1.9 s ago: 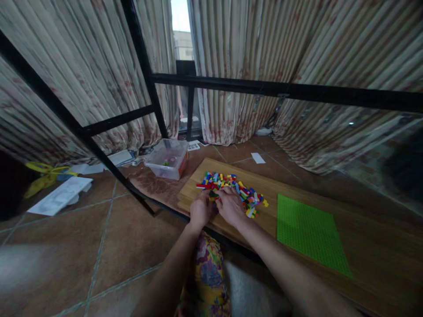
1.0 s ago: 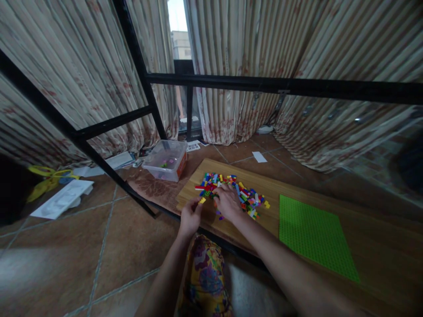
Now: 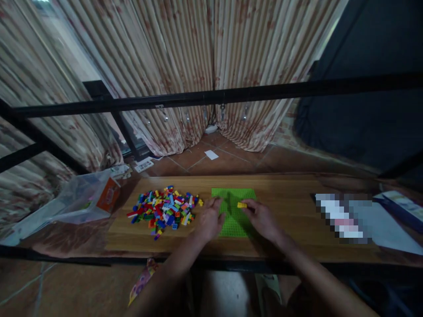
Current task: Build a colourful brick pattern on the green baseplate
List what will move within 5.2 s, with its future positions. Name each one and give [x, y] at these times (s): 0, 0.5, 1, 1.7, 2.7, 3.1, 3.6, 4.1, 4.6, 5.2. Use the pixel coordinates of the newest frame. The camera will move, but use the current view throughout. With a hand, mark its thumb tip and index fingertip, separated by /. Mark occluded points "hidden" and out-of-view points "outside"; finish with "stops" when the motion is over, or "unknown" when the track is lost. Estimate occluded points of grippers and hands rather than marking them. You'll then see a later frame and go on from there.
yellow brick: [242, 205] [235, 207] [233, 208] [229, 209] [228, 210] stops
left hand: [223, 216]/[224, 201] [232, 233]/[232, 218] [226, 235]/[232, 222] [227, 238]/[233, 224] [216, 217]/[220, 208] [217, 220]/[220, 209] [217, 220]/[221, 210] [217, 220]/[221, 211] [216, 220]/[221, 210] [218, 220]/[224, 208]
right hand: [244, 209]/[240, 206] [237, 209]/[234, 206] [235, 209]/[231, 207] [232, 211]/[228, 209] [230, 212]/[227, 210] stops

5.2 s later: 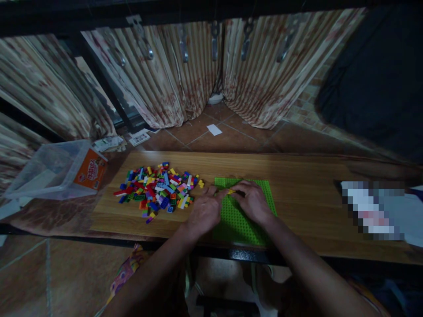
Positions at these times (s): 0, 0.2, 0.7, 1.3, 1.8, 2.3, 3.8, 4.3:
red and magenta brick piece: hidden hidden hidden hidden hidden hidden [213, 194] [224, 202]
left hand: [220, 204]/[229, 192] [220, 204]/[228, 191] [219, 209]/[227, 194] [223, 203]/[228, 192] [226, 205]/[227, 197] [160, 195]/[165, 186] [214, 201]/[214, 187] [225, 201]/[229, 194]
right hand: [233, 194]/[229, 193] [232, 194]/[229, 193] [232, 194]/[230, 191] [235, 189]/[232, 189] [232, 193]/[231, 193] [235, 192]/[234, 191] [218, 200]/[213, 188] [226, 197]/[221, 189]

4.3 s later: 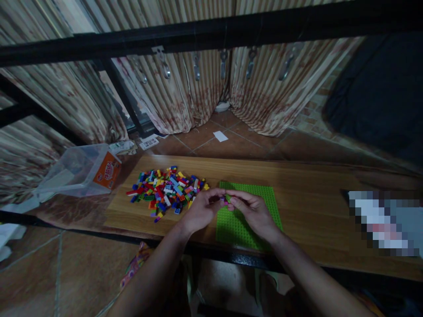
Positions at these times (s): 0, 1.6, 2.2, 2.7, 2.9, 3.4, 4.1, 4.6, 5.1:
small lilac brick: [223, 201] hidden [197, 196] [207, 201] [209, 202] [199, 195] [218, 202] [250, 196] [242, 197]
red and magenta brick piece: [229, 204] [229, 199] [210, 203] [211, 202] [213, 203] [210, 202] hidden hidden [208, 202]
small lime green brick: hidden [222, 199] [207, 196] stops
left hand: [229, 204]/[233, 197] [223, 196]/[222, 198] [202, 199]/[206, 195] [212, 204]/[216, 183] [214, 206]/[218, 188] [204, 199]/[203, 197] [220, 196]/[218, 205] [227, 202]/[231, 191] [231, 204]/[236, 191]
right hand: [230, 200]/[225, 193] [228, 204]/[226, 196] [213, 208]/[206, 198] [213, 203]/[205, 199] [214, 202]/[209, 203] [215, 207]/[214, 208] [219, 201]/[212, 194] [252, 197]/[248, 196] [243, 198]/[239, 197]

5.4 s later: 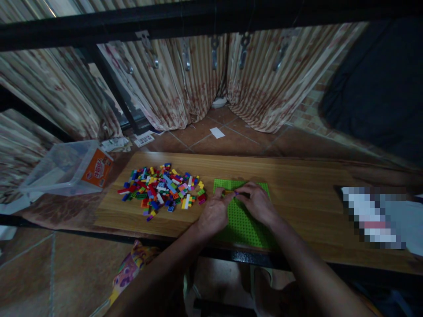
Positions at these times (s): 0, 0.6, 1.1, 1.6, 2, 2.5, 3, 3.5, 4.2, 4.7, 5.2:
dark blue brick: hidden hidden hidden hidden hidden [177, 187] [223, 202] [196, 182] [213, 189] [236, 195] [244, 190]
left hand: [223, 210]/[236, 195] [225, 212]/[234, 194] [226, 207]/[228, 188] [204, 201]/[211, 188] [161, 211]/[169, 204] [180, 195]/[185, 189] [227, 197]/[226, 192] [200, 177]/[197, 175] [215, 189]/[214, 184] [230, 190]/[232, 187] [229, 200]/[235, 187]
right hand: [237, 195]/[233, 194] [240, 195]/[238, 188] [248, 207]/[247, 200] [250, 204]/[249, 197] [251, 200]/[251, 196] [244, 186]/[242, 184] [226, 196]/[222, 194] [220, 204]/[215, 201] [215, 197]/[212, 183] [241, 196]/[235, 194] [249, 192]/[244, 191]

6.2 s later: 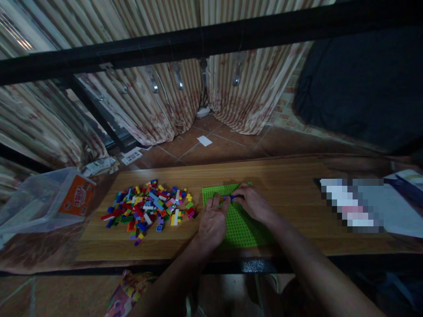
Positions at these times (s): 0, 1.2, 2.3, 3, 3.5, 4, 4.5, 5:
yellow brick: hidden hidden hidden hidden hidden hidden [163, 186] [213, 191]
left hand: [219, 215]/[229, 198] [172, 191]/[180, 190] [69, 182]/[84, 197] [46, 192]/[65, 204] [41, 194]/[61, 205] [45, 193]/[62, 205] [73, 188]/[85, 197] [160, 191]/[164, 193]
right hand: [235, 197]/[231, 198] [240, 193]/[234, 192] [195, 228]/[194, 223] [129, 237]/[128, 230] [138, 229]/[136, 227] [162, 185]/[166, 185] [161, 183]/[161, 186] [210, 187]/[215, 184]

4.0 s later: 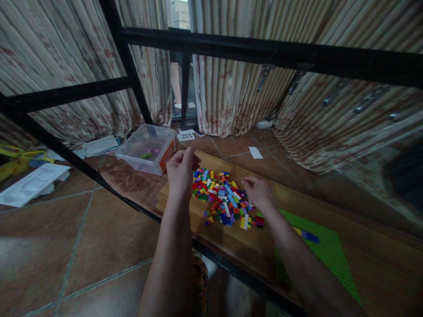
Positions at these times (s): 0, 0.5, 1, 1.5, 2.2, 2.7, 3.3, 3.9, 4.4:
yellow brick: hidden [240, 181] [317, 220] [313, 238] [323, 247] [317, 244] stops
left hand: [193, 147]/[196, 162] [208, 152]/[209, 164] [266, 191]/[264, 195] [289, 227]/[291, 232] [299, 239]/[303, 237] [310, 255]/[315, 248] [311, 256]/[314, 244] [314, 258]/[317, 246] [312, 257]/[317, 246]
right hand: [243, 182]/[241, 182] [240, 178]/[237, 180] [325, 218]/[316, 213] [310, 245]/[305, 231] [325, 254]/[318, 240] [328, 251]/[322, 239] [326, 247]/[318, 247] [324, 245]/[317, 246] [324, 243]/[315, 244]

